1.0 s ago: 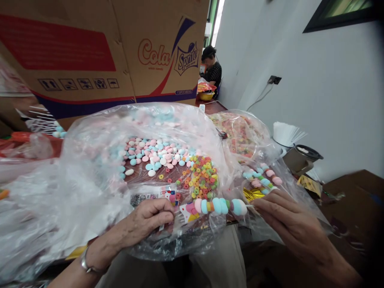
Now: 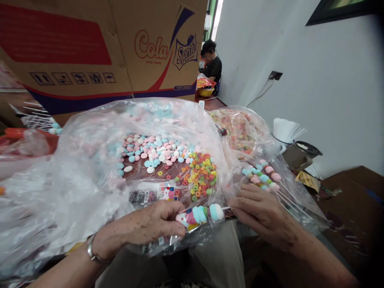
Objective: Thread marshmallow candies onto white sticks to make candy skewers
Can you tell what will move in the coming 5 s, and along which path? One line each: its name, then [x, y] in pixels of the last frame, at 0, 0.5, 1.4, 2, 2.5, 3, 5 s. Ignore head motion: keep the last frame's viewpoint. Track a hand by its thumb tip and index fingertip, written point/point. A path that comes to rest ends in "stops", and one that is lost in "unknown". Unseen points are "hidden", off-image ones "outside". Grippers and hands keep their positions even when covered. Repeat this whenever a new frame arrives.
mostly blue marshmallow skewer: [199, 215] [189, 217] [176, 223] [176, 228] [178, 223] [173, 223] [174, 222]
clear printed candy wrapper: [169, 230] [169, 231] [169, 232] [164, 240] [163, 232] hidden [170, 226]
left hand: [188, 233]/[182, 232] [188, 235]/[183, 230] [189, 238]/[184, 229] [191, 249]/[185, 233] [181, 254]/[180, 238] unknown
right hand: [234, 204]/[234, 214] [225, 202]/[225, 215] [210, 213]/[214, 226] [206, 212]/[206, 220] [212, 209]/[215, 221] [208, 208]/[206, 215] [206, 211]/[210, 224]

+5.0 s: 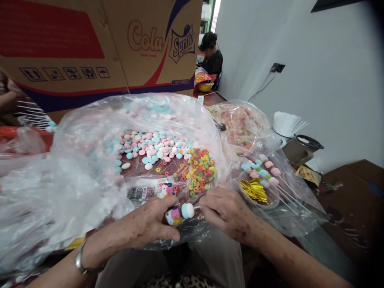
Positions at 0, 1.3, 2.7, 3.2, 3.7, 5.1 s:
left hand: [181, 237]/[180, 219] [185, 246]/[178, 231] [174, 230]/[177, 217] [172, 223]/[183, 217] [174, 237]/[183, 208] [183, 200]/[174, 217]
right hand: [203, 206]/[207, 219] [202, 207]/[208, 222] [193, 212]/[195, 222] [191, 212]/[194, 228] [202, 211]/[205, 224] [190, 194]/[201, 206]

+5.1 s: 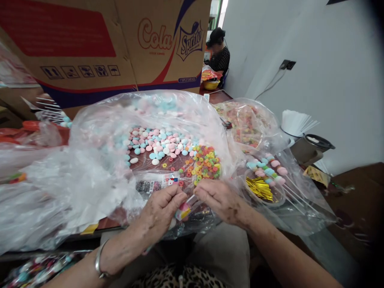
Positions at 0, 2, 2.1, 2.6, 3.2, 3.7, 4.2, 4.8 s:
mostly blue marshmallow skewer: [179, 214] hidden hidden [176, 218] [180, 223] [185, 221] [173, 224] hidden
clear printed candy wrapper: [179, 215] hidden hidden [176, 218] [180, 223] [185, 223] [173, 224] hidden
gold twist tie: hidden hidden hidden hidden [268, 174] [193, 195] [196, 188] [199, 179]
right hand: [197, 188]/[207, 200] [194, 221]/[200, 223] [197, 217]/[206, 223] [265, 184]/[259, 187] [269, 175]/[264, 179] [199, 197]/[200, 209] [196, 214]/[192, 213] [206, 174]/[203, 184]

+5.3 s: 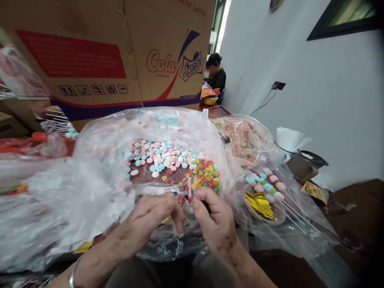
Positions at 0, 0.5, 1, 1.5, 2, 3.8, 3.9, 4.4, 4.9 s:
mostly pink marshmallow skewer: [274, 178] [274, 178] [274, 178] [274, 178] [274, 178] [309, 183] [307, 180] [219, 207] [216, 211]
clear printed candy wrapper: [159, 200] [159, 200] [155, 205] [156, 206] [177, 217] hidden [175, 218] [169, 224] [169, 223]
left hand: [172, 196]/[183, 223] [155, 217]/[152, 198] unknown
right hand: [193, 203]/[192, 211] [151, 237]/[154, 249] [174, 196]/[172, 193] [173, 191]/[172, 197] [191, 201]/[190, 207] [336, 203]/[326, 207] [339, 210]/[330, 209] [257, 209]/[249, 207] [260, 211]/[249, 208]

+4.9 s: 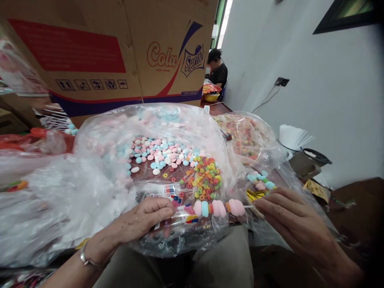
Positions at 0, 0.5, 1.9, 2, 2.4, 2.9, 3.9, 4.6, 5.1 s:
mostly pink marshmallow skewer: [218, 209] [215, 209] [208, 212] [203, 218] [199, 221] [192, 220] [183, 230] [179, 231] [172, 240]
clear printed candy wrapper: [171, 221] [169, 219] [174, 221] [175, 227] [173, 236] [174, 229] [170, 239] [172, 237] [172, 242]
left hand: [177, 209]/[170, 226] [178, 205]/[166, 223] [178, 212]/[170, 228] [180, 216]/[172, 232] [194, 241]/[185, 241] [189, 239]/[183, 228] [194, 256]/[186, 238] [190, 263]/[186, 244] [200, 211]/[192, 231]
right hand: [264, 210]/[252, 206] [262, 214]/[250, 211] [247, 212]/[242, 217] [243, 212]/[238, 218] [236, 208]/[235, 219] [229, 210]/[233, 225] [216, 215]/[217, 224] [212, 212]/[215, 225] [208, 202]/[203, 201]

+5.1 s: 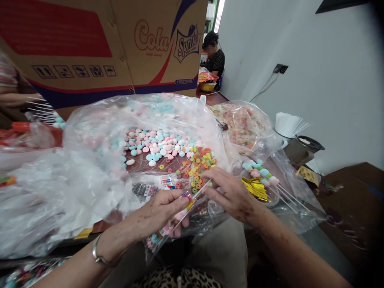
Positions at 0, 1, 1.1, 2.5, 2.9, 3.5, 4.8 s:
mostly pink marshmallow skewer: [168, 226] [171, 229] [169, 236] hidden hidden hidden [179, 224]
clear printed candy wrapper: [168, 228] [171, 231] [168, 237] hidden [182, 209] [184, 214] [179, 225]
left hand: [194, 198]/[187, 217] [191, 204]/[186, 208] [190, 211]/[189, 213] unknown
right hand: [202, 189]/[198, 189] [186, 207]/[186, 194] [185, 211]/[183, 204] [244, 180]/[240, 184] [260, 180]/[253, 175] unknown

